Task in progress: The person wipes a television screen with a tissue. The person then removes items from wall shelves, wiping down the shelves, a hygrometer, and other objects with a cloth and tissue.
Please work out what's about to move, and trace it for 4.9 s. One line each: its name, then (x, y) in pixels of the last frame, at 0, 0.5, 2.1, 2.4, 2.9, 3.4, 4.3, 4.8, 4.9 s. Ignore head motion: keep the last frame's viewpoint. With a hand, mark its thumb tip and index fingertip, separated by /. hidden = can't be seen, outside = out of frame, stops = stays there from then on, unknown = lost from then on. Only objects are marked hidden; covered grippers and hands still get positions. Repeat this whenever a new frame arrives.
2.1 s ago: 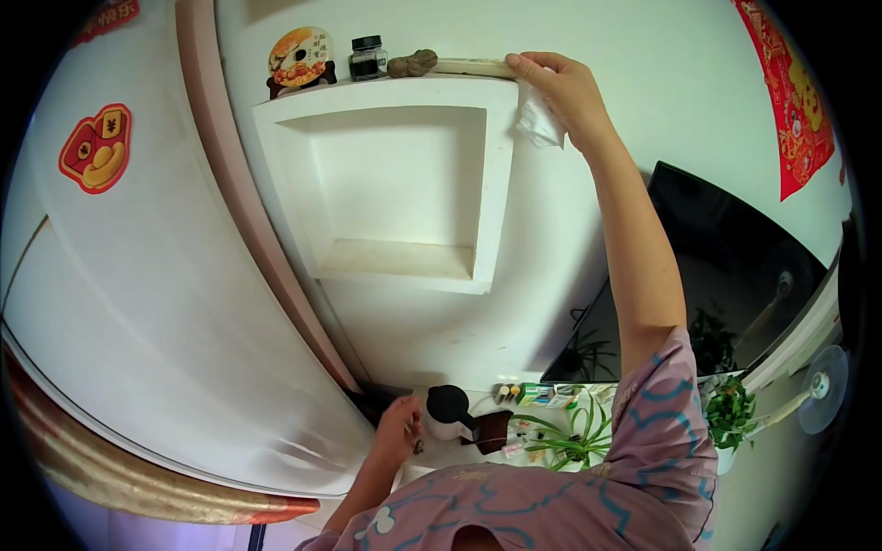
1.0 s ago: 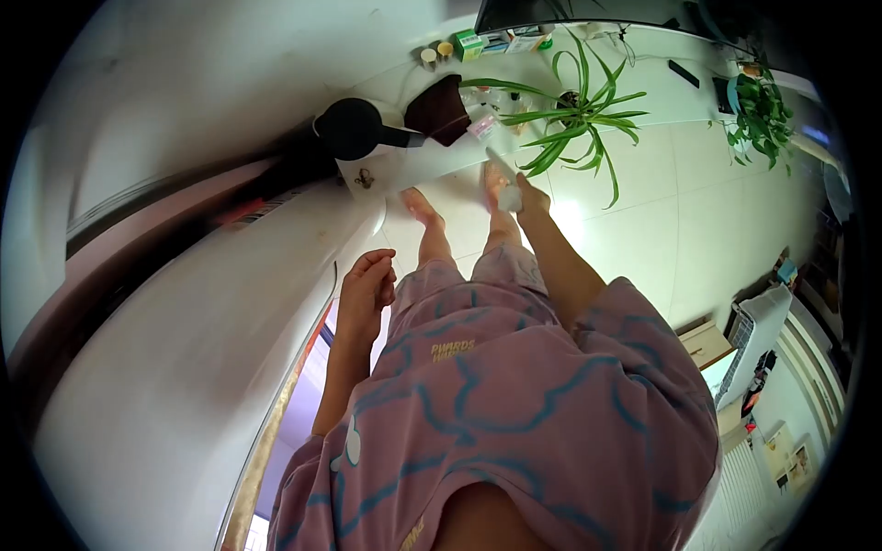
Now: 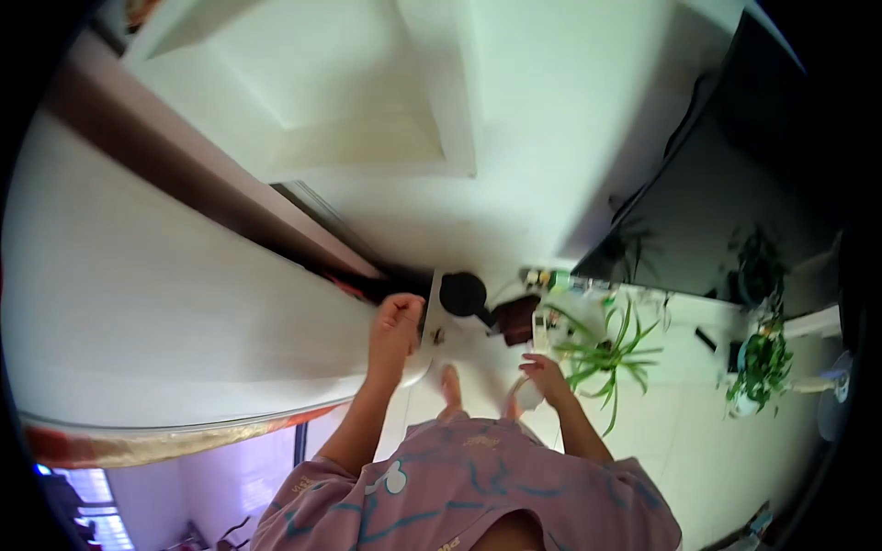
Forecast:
white tissue: (529, 395) (531, 8) hidden (531, 401) (536, 379) (542, 367) (520, 409) (546, 370) (545, 375)
black ink bottle: outside outside hidden (451, 357) (463, 345) (474, 341) stops
small brown figurine: outside outside hidden (516, 351) (554, 362) (562, 344) hidden hidden hidden

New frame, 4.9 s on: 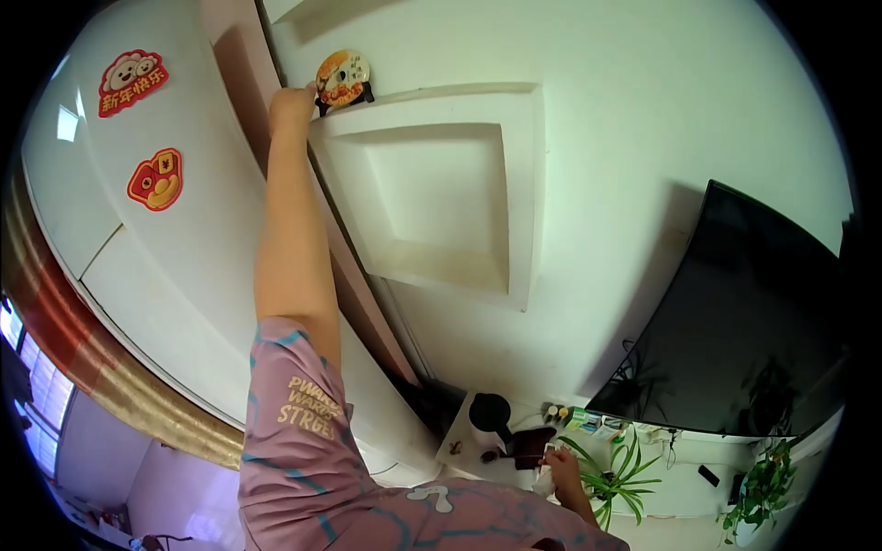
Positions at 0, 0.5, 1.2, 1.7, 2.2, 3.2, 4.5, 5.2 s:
white tissue: (544, 482) (550, 485) (546, 487) (543, 497) (543, 513) outside outside outside
round decorative plate on black stand: (343, 79) (343, 79) (340, 61) (375, 201) (496, 443) (507, 467) stops
left hand: (313, 80)/(299, 93) (329, 91)/(318, 105) (324, 76)/(321, 85) (347, 218)/(348, 214) (478, 446)/(479, 437) (497, 469)/(496, 463) (421, 470)/(423, 470) (476, 442)/(483, 440)
right hand: (546, 454)/(544, 456) (556, 459)/(554, 457) (553, 465)/(550, 466) (547, 464)/(543, 466) (545, 483)/(543, 483) (528, 533)/(527, 537) outside outside

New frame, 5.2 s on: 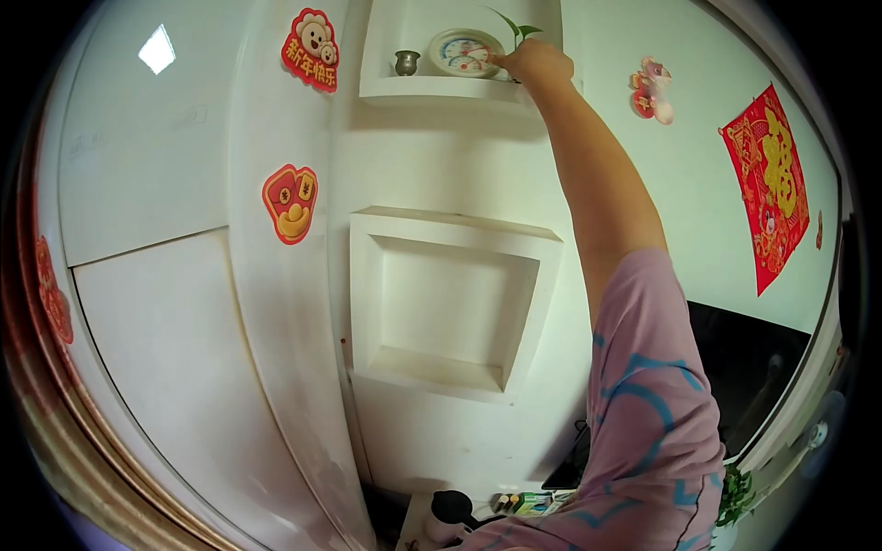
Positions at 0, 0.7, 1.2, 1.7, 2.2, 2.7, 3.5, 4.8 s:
white tissue: (620, 158) (644, 122) (763, 432) (733, 516) outside outside outside hidden
small glass vase with leafy cutting: (515, 69) (591, 83) (756, 380) (737, 478) outside (642, 542) (648, 534) (648, 534)
left hand: (463, 526)/(467, 525) outside/(411, 550) outside outside outside outside outside (415, 62)/(398, 52)
right hand: (503, 62)/(521, 64) (588, 62)/(606, 87) (754, 393)/(761, 368) (733, 487)/(738, 478) outside (638, 543)/(645, 542) outside (515, 526)/(510, 523)

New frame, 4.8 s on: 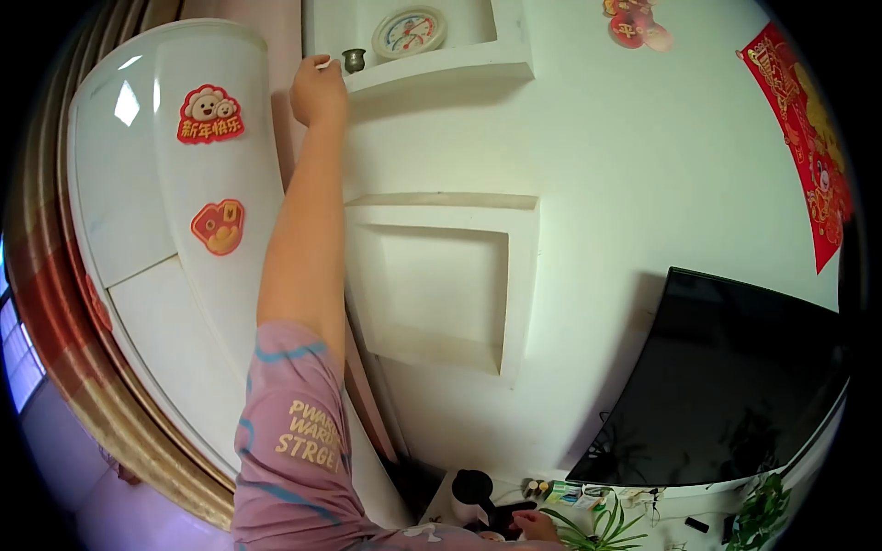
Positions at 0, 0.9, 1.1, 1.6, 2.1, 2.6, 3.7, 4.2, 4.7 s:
white tissue: hidden hidden hidden hidden hidden hidden outside (522, 521) (522, 521)
small metal cup: (354, 61) (346, 37) (350, 51) (359, 57) (358, 52) (352, 101) outside outside outside
round white hygrometer: (409, 34) (409, 34) (409, 34) (409, 33) (402, 25) hidden outside outside outside
left hand: (337, 64)/(324, 59) (339, 24)/(328, 41) (348, 27)/(346, 36) (381, 41)/(370, 48) (374, 31)/(367, 38) (360, 62)/(357, 63) outside outside (425, 540)/(425, 545)
right hand: (515, 518)/(513, 514) (530, 520)/(531, 518) (533, 518)/(534, 515) (534, 517)/(537, 513) (525, 525)/(529, 520) (523, 538)/(520, 537) outside (486, 547)/(482, 545) outside

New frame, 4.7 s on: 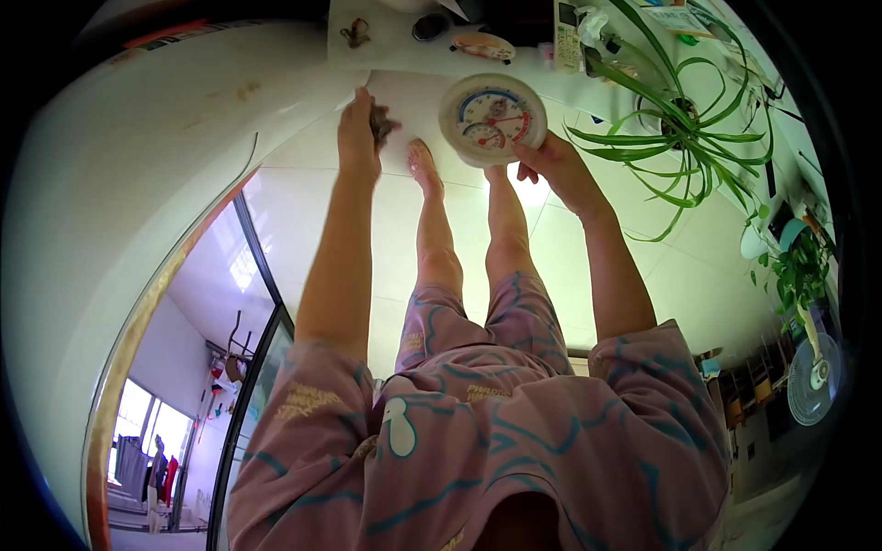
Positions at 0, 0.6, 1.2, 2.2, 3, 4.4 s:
small metal cup: (380, 125) (378, 20) (400, 25) stops
round white hygrometer: (492, 120) (497, 124) (486, 120) (459, 134) (471, 133) (377, 327)
dark brown cloth: (518, 21) (518, 21) (518, 21) (518, 21) hidden (699, 86)
left hand: (369, 92)/(376, 100) (383, 23)/(369, 7) (372, 42)/(348, 35) (413, 142)/(430, 136) (429, 150)/(440, 133) (330, 315)/(346, 302)
right hand: (513, 150)/(509, 151) (513, 148)/(511, 156) (502, 145)/(499, 147) (562, 8)/outside outside (713, 104)/(686, 80)

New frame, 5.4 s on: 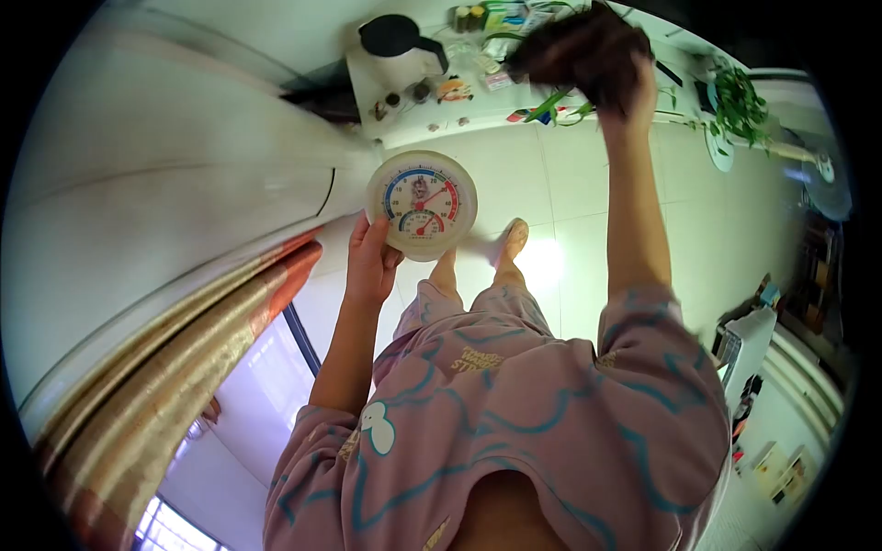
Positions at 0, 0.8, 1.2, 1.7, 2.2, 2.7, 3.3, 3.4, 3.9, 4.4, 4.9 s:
round white hygrometer: (422, 204) (693, 361) (684, 407) (677, 441) (699, 442) (698, 457) (667, 480) (666, 481) (669, 483) (675, 488) (681, 497)
dark brown cloth: (584, 55) (696, 366) (705, 426) (681, 463) (673, 468) (688, 462) (665, 476) (666, 476) (679, 477) (688, 480) (692, 484)
small white lump: hidden (698, 345) (695, 397) (692, 428) (707, 426) (716, 425) (701, 432) (702, 436) (679, 453) hidden hidden
left hand: (384, 217)/(389, 206) (677, 369)/(688, 353) (677, 410)/(692, 404) (675, 433)/(685, 437) (701, 431)/(704, 427) (724, 428)/(713, 427) (705, 435)/(702, 436) (706, 438)/(702, 440) (680, 458)/(678, 456) (677, 489)/(671, 488) (694, 487)/(678, 491)
right hand: (633, 55)/(613, 39) (689, 385)/(697, 364) (693, 441)/(701, 436) (677, 480)/(684, 474) (691, 466)/(693, 455) (693, 467)/(691, 463) (664, 488)/(661, 485) (663, 489)/(661, 486) (670, 489)/(666, 487) (678, 491)/(675, 488) (681, 501)/(678, 497)

